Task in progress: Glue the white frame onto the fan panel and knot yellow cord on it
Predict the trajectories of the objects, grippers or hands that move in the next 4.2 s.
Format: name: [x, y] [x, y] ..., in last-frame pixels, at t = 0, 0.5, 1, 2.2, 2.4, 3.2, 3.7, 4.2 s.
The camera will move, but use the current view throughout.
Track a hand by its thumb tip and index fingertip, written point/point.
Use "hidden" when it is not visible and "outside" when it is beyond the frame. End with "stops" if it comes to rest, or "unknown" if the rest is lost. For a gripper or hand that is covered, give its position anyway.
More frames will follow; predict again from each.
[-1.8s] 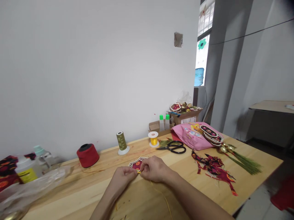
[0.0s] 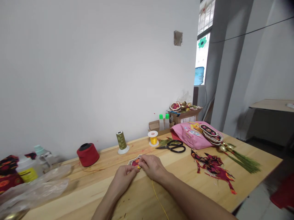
left hand: [140, 168]/[142, 174] [138, 165]/[138, 165] [138, 167]/[140, 165] [137, 167]/[140, 167] [138, 167]/[141, 165] [138, 167]/[139, 166] stops

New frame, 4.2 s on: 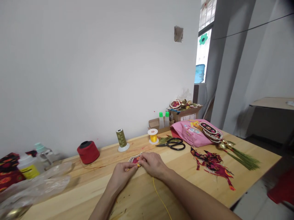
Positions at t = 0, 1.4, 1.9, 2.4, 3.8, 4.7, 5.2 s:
yellow cord: [155, 187] [155, 185] [152, 176] [146, 183] [135, 161] [162, 182] [164, 183]
left hand: [138, 165]/[140, 165] [138, 164]/[141, 165] [137, 164]/[138, 167] [139, 165]/[135, 176] [137, 165]/[137, 164] [140, 166]/[137, 173] [138, 164]/[138, 172]
right hand: [140, 161]/[140, 162] [142, 159]/[141, 159] [142, 156]/[139, 159] [136, 175]/[132, 171] [138, 162]/[136, 171] [137, 171]/[141, 165] [147, 165]/[144, 165]

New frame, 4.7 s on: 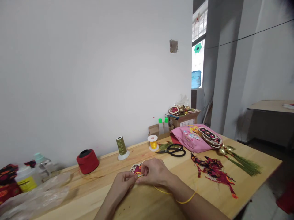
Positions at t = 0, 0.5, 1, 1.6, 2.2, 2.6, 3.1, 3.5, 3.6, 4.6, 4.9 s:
red fan panel with white frame: [139, 169] [139, 170] [136, 168] [141, 169] [141, 168] [144, 171] stops
yellow cord: [163, 192] [165, 193] [162, 188] [162, 185] [160, 185] [159, 186] [158, 187] [158, 186] [158, 187] [161, 182] [162, 184]
left hand: [140, 175]/[138, 183] [139, 173]/[139, 181] [138, 171]/[143, 168] [138, 171]/[143, 169] [137, 171]/[141, 169] [143, 176]/[146, 174] [147, 179]/[151, 176] [145, 178]/[147, 187] [145, 178]/[146, 189] [145, 178]/[150, 177] [145, 180]/[143, 182]
right hand: [138, 180]/[142, 174] [147, 173]/[145, 173] [143, 161]/[142, 165] [147, 153]/[147, 154] [143, 159]/[143, 161] [146, 155]/[145, 155] [146, 155]/[146, 155] [145, 158]/[146, 158] [145, 157]/[146, 157] [147, 153]/[148, 155] [144, 155]/[144, 157]

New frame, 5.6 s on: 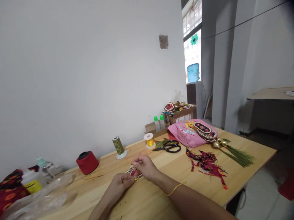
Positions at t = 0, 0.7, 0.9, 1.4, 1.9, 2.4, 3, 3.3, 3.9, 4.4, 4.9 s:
red fan panel with white frame: [135, 172] [136, 174] [136, 174] [135, 173] [132, 171] [129, 170] [131, 173] [130, 174] stops
yellow cord: [169, 195] [166, 192] [163, 191] [153, 183] [152, 186] [148, 182] [149, 182] [148, 181] [125, 178] [129, 179] [127, 180]
left hand: [135, 178]/[135, 186] [135, 179]/[138, 182] [134, 180]/[137, 183] [133, 179]/[135, 183] [133, 176]/[138, 174] [131, 176]/[136, 173] [131, 177]/[135, 184] [131, 178]/[135, 182] [128, 177]/[132, 185] [127, 176]/[130, 179] [126, 177]/[126, 171]
right hand: [131, 162]/[133, 164] [135, 154]/[134, 157] [135, 155]/[135, 157] [142, 164]/[139, 165] [137, 164]/[130, 163] [138, 160]/[134, 159] [138, 159]/[135, 160] [135, 164]/[131, 162] [132, 182]/[125, 184] [131, 178]/[129, 181] [132, 178]/[129, 184]

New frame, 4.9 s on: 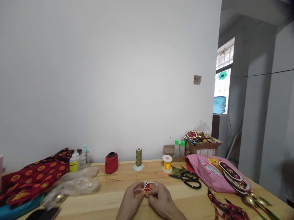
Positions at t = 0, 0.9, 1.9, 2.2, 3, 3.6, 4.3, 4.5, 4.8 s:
red fan panel with white frame: [147, 187] [150, 187] [150, 187] [151, 189] stops
yellow cord: [146, 194] [153, 203] [164, 206] [166, 212] [173, 212] [174, 214] [170, 212] [168, 211] [167, 211]
left hand: [146, 190]/[146, 183] [146, 196]/[146, 193] [147, 197]/[147, 194] [149, 195]/[148, 198] [151, 198]/[153, 198] [151, 197]/[155, 197] [150, 195]/[154, 198] stops
right hand: [151, 194]/[146, 198] [154, 184]/[153, 185] [157, 197]/[156, 197] [162, 197]/[154, 196] [161, 185]/[161, 188] [155, 184]/[155, 187] [154, 185]/[155, 188] [154, 183]/[155, 186] [154, 183]/[155, 185]

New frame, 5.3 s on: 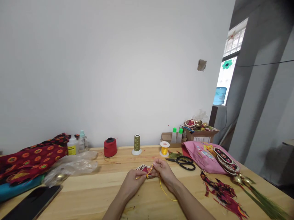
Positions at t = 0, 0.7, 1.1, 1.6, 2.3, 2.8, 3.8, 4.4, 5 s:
yellow cord: [162, 188] [163, 189] [162, 186] [163, 187] [151, 168] [152, 168] [151, 167] [150, 167] [147, 172]
left hand: [147, 175]/[151, 174] [148, 176]/[146, 184] [149, 179]/[151, 172] [152, 174]/[156, 172] [149, 172]/[151, 171] [150, 172]/[148, 170] stops
right hand: [153, 162]/[154, 166] [153, 161]/[155, 165] [153, 162]/[154, 165] [154, 161]/[155, 164] [153, 156]/[154, 160] [154, 156]/[155, 159] [154, 157]/[155, 160] [154, 159]/[153, 157] [147, 166]/[148, 169]

